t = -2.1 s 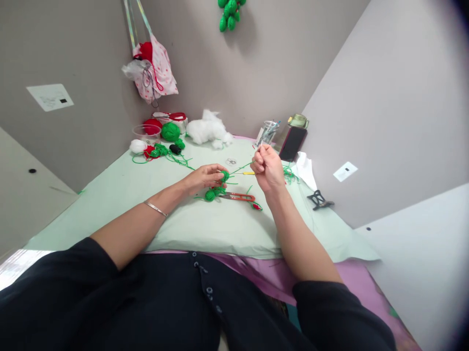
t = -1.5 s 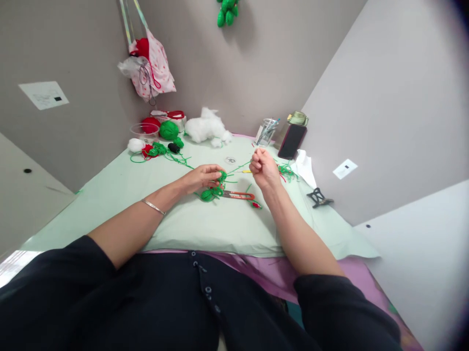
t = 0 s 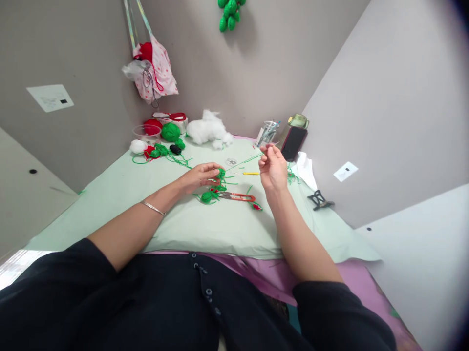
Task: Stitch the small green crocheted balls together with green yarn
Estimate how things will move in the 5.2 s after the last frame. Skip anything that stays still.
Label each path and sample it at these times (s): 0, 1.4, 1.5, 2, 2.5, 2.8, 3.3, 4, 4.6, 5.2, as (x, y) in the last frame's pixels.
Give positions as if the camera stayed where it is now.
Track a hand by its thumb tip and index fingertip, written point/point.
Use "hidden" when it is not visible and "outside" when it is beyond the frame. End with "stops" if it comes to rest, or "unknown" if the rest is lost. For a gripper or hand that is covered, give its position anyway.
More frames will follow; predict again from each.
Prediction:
green crocheted balls piece: (215, 187) (216, 183) (216, 183) (216, 183) (216, 183) (216, 186) (217, 189) (212, 190) (206, 182) (208, 180)
sewing needle: (267, 146) (226, 174) (225, 174) (225, 175) (225, 175) (226, 173) (235, 161) (251, 165) hidden hidden
left hand: (222, 171)/(223, 171) (221, 176)/(222, 167) (221, 177)/(222, 168) (221, 176)/(222, 167) (221, 176)/(223, 167) (223, 179)/(225, 171) (228, 182)/(224, 179) (224, 179)/(228, 178) (212, 163)/(215, 165) (213, 168)/(215, 158)
right hand: (268, 144)/(269, 146) (226, 175)/(225, 179) (225, 176)/(225, 179) (225, 175)/(224, 176) (224, 177)/(228, 175) (226, 176)/(227, 174) (236, 160)/(236, 162) (250, 162)/(257, 164) (266, 160)/(268, 159) (235, 200)/(233, 196)

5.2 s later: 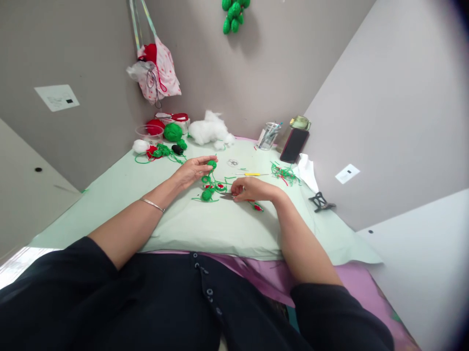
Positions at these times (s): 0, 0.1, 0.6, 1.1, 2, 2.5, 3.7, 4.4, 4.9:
green crocheted balls piece: (209, 180) (208, 180) (214, 184) (214, 185) (214, 178) (218, 180) (201, 186) (204, 193) (204, 193)
orange thread snips: (234, 197) (235, 194) (232, 171) (231, 174) (242, 193) stops
small red, white and green crocheted piece: (221, 186) (221, 186) (221, 186) (221, 186) hidden hidden (234, 168) (254, 155) (235, 160)
left hand: (214, 169)/(217, 159) (214, 169)/(216, 158) (221, 179)/(226, 161) (222, 182)/(229, 164) (218, 164)/(217, 155) (220, 165)/(215, 170) (219, 169)/(215, 174) (203, 161)/(203, 157) (226, 170)/(227, 176)
right hand: (236, 201)/(234, 197) (237, 195)/(236, 196) (233, 170)/(232, 179) (229, 171)/(231, 180) (213, 175)/(217, 182) (221, 168)/(221, 176) (232, 163)/(236, 161) (255, 153)/(257, 152) (236, 161)/(237, 155)

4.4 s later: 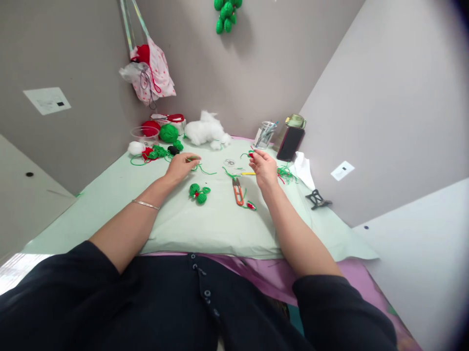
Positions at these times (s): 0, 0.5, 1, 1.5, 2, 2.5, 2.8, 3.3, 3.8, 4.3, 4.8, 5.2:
small red, white and green crocheted piece: (251, 155) (231, 160) (227, 161) (202, 170) (209, 175) (213, 181) (214, 183) hidden hidden hidden hidden hidden
sewing needle: hidden hidden hidden hidden (241, 170) (229, 164) (226, 165) (224, 164) (221, 165) stops
left hand: (200, 162)/(200, 158) (222, 171)/(224, 176) (215, 161)/(215, 167) (208, 152)/(208, 159) (214, 159)/(215, 162) (219, 171)/(225, 170) (218, 173)/(226, 170) (214, 175)/(226, 168) stops
right hand: (251, 153)/(254, 151) (232, 161)/(233, 155) (238, 161)/(238, 159) (253, 171)/(246, 168) (246, 172)/(242, 174) (232, 163)/(232, 161) (229, 164)/(231, 161) (224, 165)/(225, 169) (222, 168)/(220, 173) stops

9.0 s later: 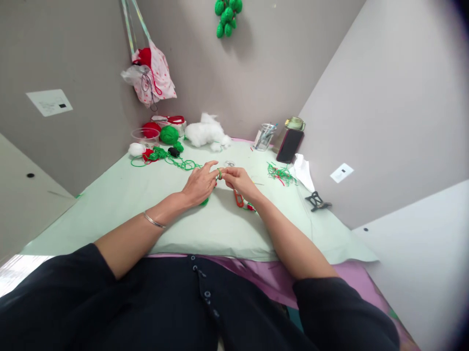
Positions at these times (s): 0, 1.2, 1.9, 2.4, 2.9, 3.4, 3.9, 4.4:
small red, white and green crocheted piece: hidden (213, 182) (213, 181) (212, 182) (219, 172) (218, 171) (221, 172) (207, 183)
left hand: (213, 178)/(223, 172) (218, 170)/(215, 173) (216, 167)/(211, 170) (215, 174)/(213, 176) (214, 168)/(211, 172) (209, 157)/(211, 166) (220, 174)/(220, 167) (217, 166)/(212, 167)
right hand: (223, 174)/(222, 177) (219, 174)/(218, 177) (222, 173)/(219, 176) (220, 174)/(217, 177) (224, 171)/(221, 174) (221, 170)/(220, 175) (223, 168)/(223, 174) (217, 180)/(216, 185)

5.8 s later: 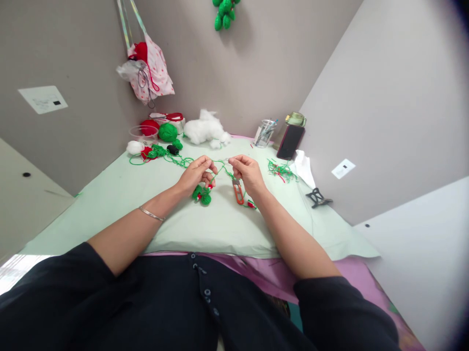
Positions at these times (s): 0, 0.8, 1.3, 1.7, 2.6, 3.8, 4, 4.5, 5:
small red, white and green crocheted piece: (210, 185) (214, 188) (216, 190) (216, 189) (216, 189) (213, 189) (213, 187) (213, 190) (235, 183)
sewing needle: (229, 161) (223, 167) (223, 166) (225, 165) (224, 165) (222, 168) (222, 167) (227, 170) (240, 159)
left hand: (216, 160)/(212, 167) (223, 167)/(219, 172) (221, 165)/(216, 169) (223, 166)/(219, 172) (219, 159)/(218, 169) (224, 169)/(218, 176) (222, 166)/(218, 170) (225, 170)/(220, 174) (208, 186)/(204, 185)
right hand: (228, 159)/(232, 163) (222, 165)/(225, 169) (225, 164)/(230, 168) (226, 164)/(229, 166) (225, 164)/(227, 167) (220, 167)/(226, 169) (221, 165)/(226, 169) (229, 160)/(230, 164) (240, 151)/(242, 160)

